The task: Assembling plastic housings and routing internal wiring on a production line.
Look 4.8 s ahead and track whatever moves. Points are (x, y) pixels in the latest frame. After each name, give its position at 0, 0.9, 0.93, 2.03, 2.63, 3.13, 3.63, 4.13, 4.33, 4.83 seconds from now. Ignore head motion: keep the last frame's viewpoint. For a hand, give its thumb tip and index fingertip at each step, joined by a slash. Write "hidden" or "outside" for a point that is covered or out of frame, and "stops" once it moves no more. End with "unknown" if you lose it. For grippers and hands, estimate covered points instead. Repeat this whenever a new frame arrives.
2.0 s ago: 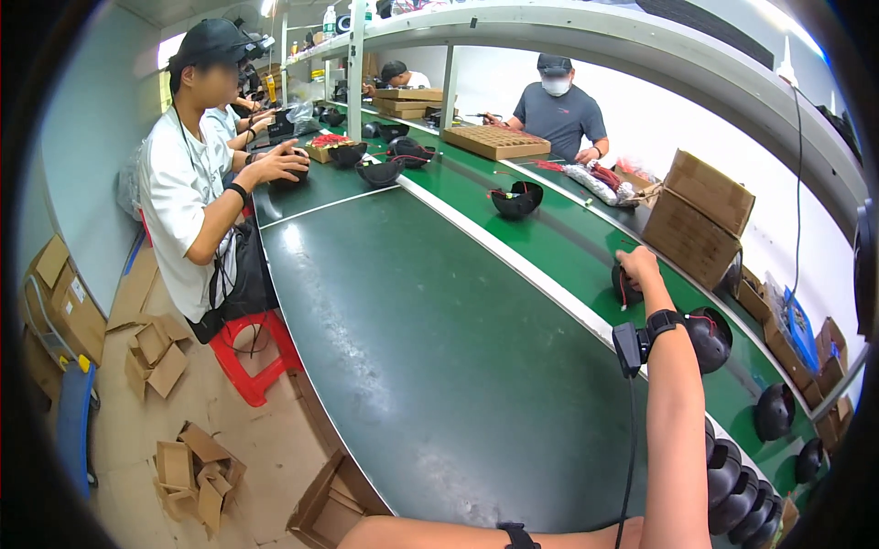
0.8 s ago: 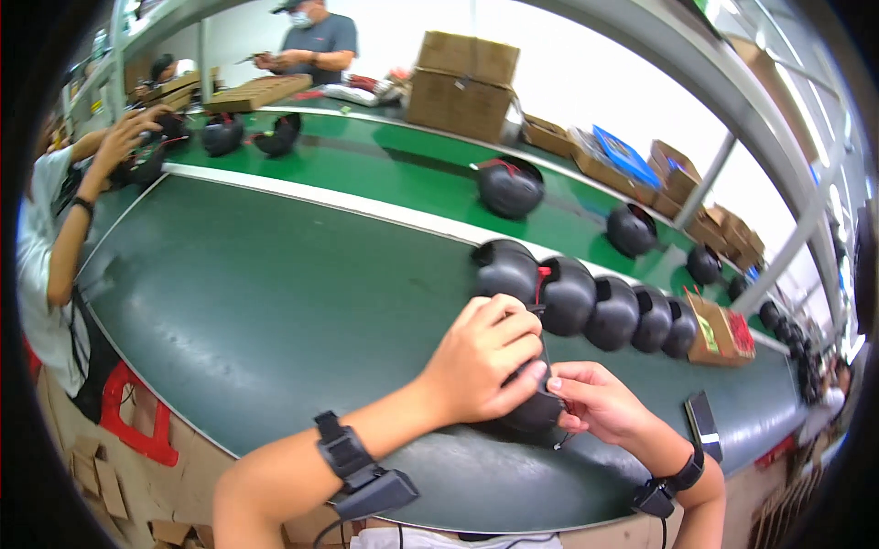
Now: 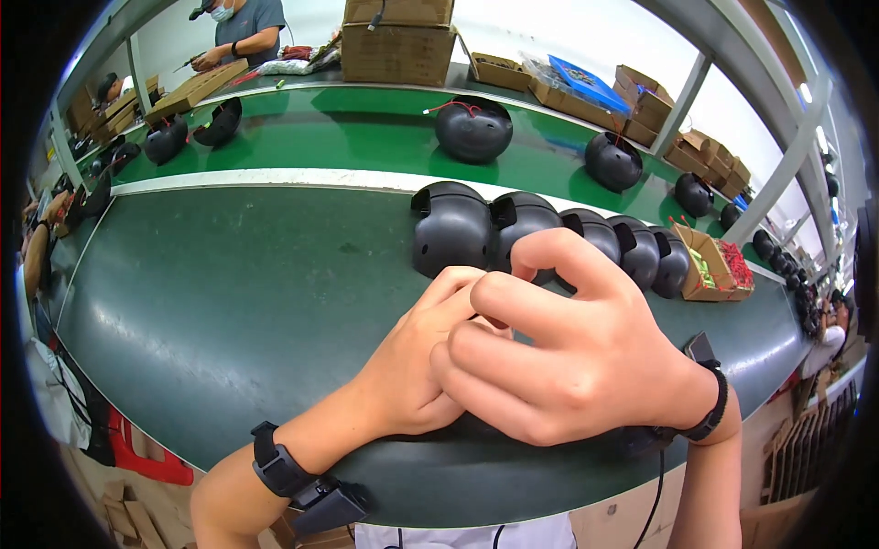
black housing half with red wires: (474, 419) (476, 390) (474, 392) (477, 391) (505, 395) (503, 391) (491, 398) (485, 405) (486, 420) (521, 449)
plain black housing half: (452, 228) (452, 228) (452, 228) (452, 228) (452, 228) (571, 196) (553, 400) (554, 399) (556, 411) (567, 430)
left hand: (502, 368)/(520, 333) (508, 382)/(519, 365) (508, 384)/(519, 365) (490, 370)/(514, 350) (503, 375)/(531, 355) (501, 374)/(534, 355) (488, 381)/(523, 356) (486, 382)/(519, 366) (493, 397)/(526, 382) (504, 414)/(541, 393)
right hand: (506, 370)/(491, 354) (524, 368)/(528, 359) (525, 371)/(529, 356) (527, 356)/(498, 302) (425, 194)/(460, 172) (599, 153)/(563, 144) (570, 390)/(552, 318) (570, 376)/(544, 312) (571, 400)/(537, 323) (561, 520)/(553, 423)

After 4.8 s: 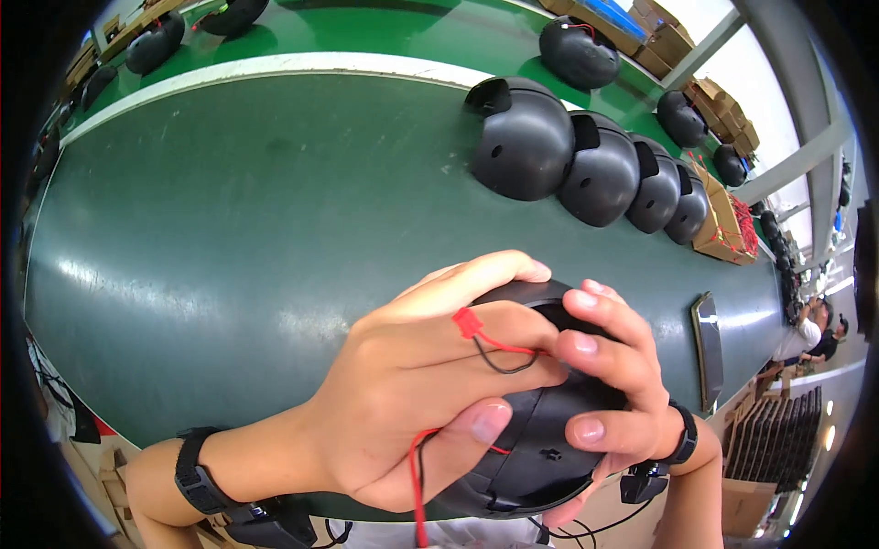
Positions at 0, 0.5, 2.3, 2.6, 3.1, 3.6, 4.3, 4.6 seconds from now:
black housing half with red wires: (501, 405) (496, 329) (460, 24) (491, 22) stops
plain black housing half: (570, 412) (567, 342) (490, 28) (505, 29) (527, 31) stops
black housing half with red wires: (233, 15) (233, 15) (233, 15) outside (277, 7) (398, 229) (506, 322) (489, 332)
left hand: (494, 419)/(545, 365) (498, 430)/(469, 219) (541, 341)/(520, 293) (535, 349)/(511, 308) (521, 286)/(501, 272) (540, 427)/(535, 407) (499, 368)/(517, 317) (496, 367)/(508, 317)
right hand: (549, 528)/(565, 428) (545, 449)/(484, 356) (451, 33)/outside outside (345, 10)/outside (542, 168)/(546, 188) (575, 372)/(574, 353) (565, 366)/(547, 333)

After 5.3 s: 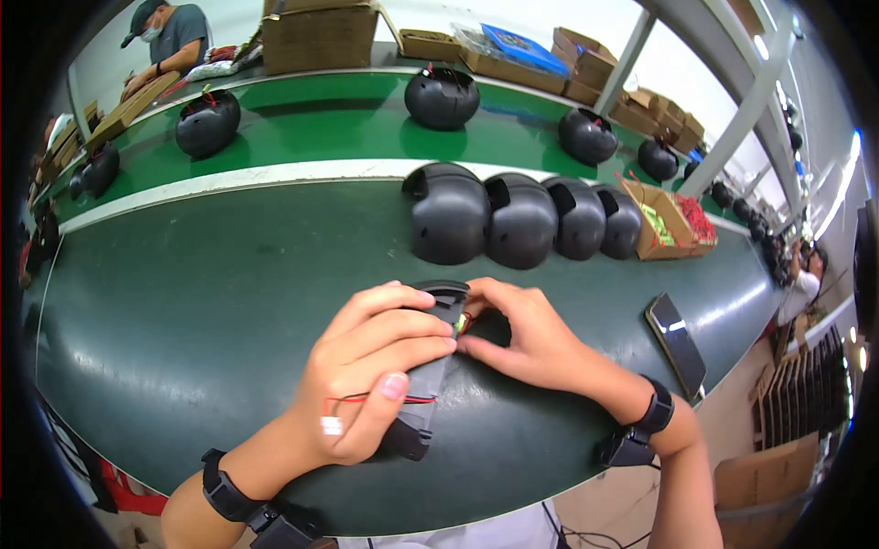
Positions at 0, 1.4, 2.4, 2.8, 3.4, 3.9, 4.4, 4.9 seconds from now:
black housing half with red wires: (423, 371) (392, 402) (419, 393) (438, 396) (410, 406) (394, 423) (400, 420) (400, 412)
plain black housing half: (446, 213) (446, 213) (446, 213) (442, 207) (486, 410) (463, 426) (456, 418) (456, 408)
left hand: (404, 383)/(440, 348) (411, 402)/(439, 358) (405, 409)/(440, 363) (414, 410)/(445, 361) (379, 421)/(409, 378) (369, 449)/(410, 392) (424, 497)/(416, 376) (431, 496)/(421, 377)
right hand: (463, 348)/(455, 291) (460, 368)/(427, 304) (416, 186)/(443, 157) (410, 176)/(420, 155) (487, 391)/(457, 305) (490, 410)/(445, 318) (504, 406)/(441, 310) (486, 426)/(439, 276)

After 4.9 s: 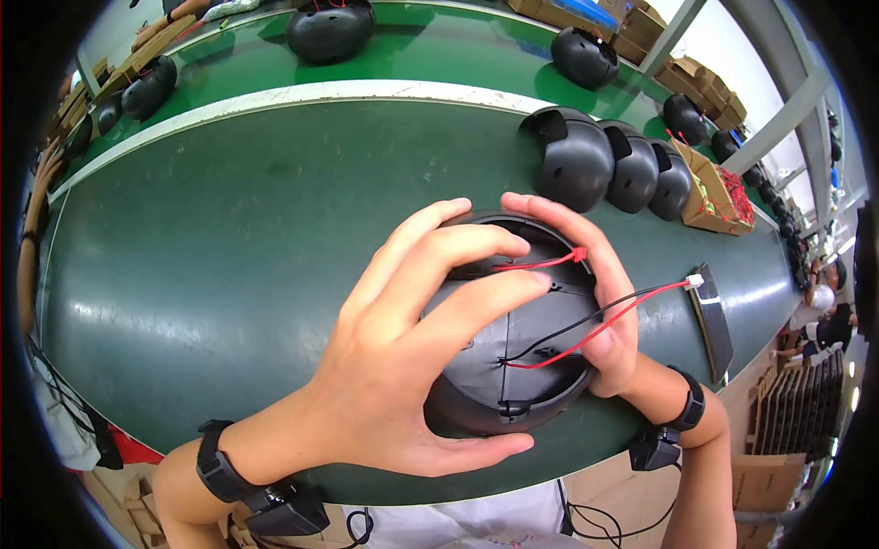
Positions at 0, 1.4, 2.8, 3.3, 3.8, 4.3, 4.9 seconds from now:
black housing half with red wires: (471, 336) (378, 334) (343, 132) (280, 72) (319, 37) (325, 8) (325, 8)
plain black housing half: (548, 329) (464, 329) (393, 120) (315, 67) (350, 34) (369, 9) (369, 9)
left hand: (509, 425)/(544, 285) (324, 165)/(420, 182) (363, 187)/(335, 138) (402, 219)/(395, 185) (408, 239)/(408, 209) (364, 238)/(368, 224) (302, 211)/(304, 210)
right hand: (595, 344)/(544, 193) (503, 382)/(369, 292) (410, 187)/(355, 67) (296, 104)/(278, 36) (314, 62)/(323, 4) (322, 110)/(326, 71) outside

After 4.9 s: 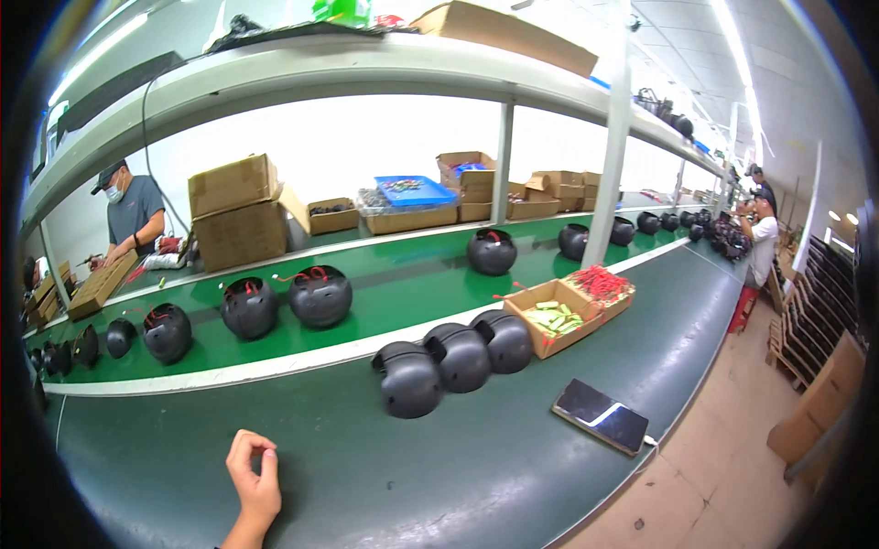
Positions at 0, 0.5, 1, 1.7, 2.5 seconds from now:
left hand: (269, 453)/(269, 453) (266, 449)/(269, 450) (282, 450)/(284, 451) (288, 444)/(289, 449) (274, 456)/(273, 479)
right hand: outside outside outside outside (289, 465)/(290, 458)

